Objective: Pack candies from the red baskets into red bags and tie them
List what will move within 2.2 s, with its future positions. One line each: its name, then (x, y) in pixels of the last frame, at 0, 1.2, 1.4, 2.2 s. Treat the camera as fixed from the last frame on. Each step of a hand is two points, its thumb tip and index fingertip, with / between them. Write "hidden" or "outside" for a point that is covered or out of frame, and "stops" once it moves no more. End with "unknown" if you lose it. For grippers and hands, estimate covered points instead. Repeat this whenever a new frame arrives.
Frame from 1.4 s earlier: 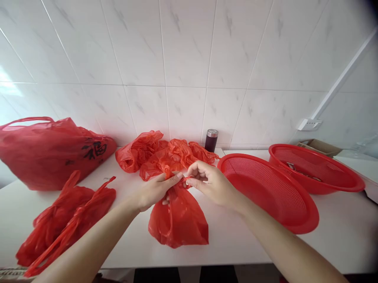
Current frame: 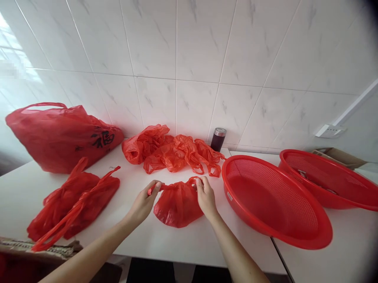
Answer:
small red plastic bag of candies: (178, 204) (184, 198) (184, 194) (185, 198)
left hand: (160, 185)/(164, 190) (162, 182)/(162, 185) (156, 182)/(158, 185) (181, 186)/(183, 185)
right hand: (198, 180)/(196, 185) (215, 181)/(212, 179) unknown

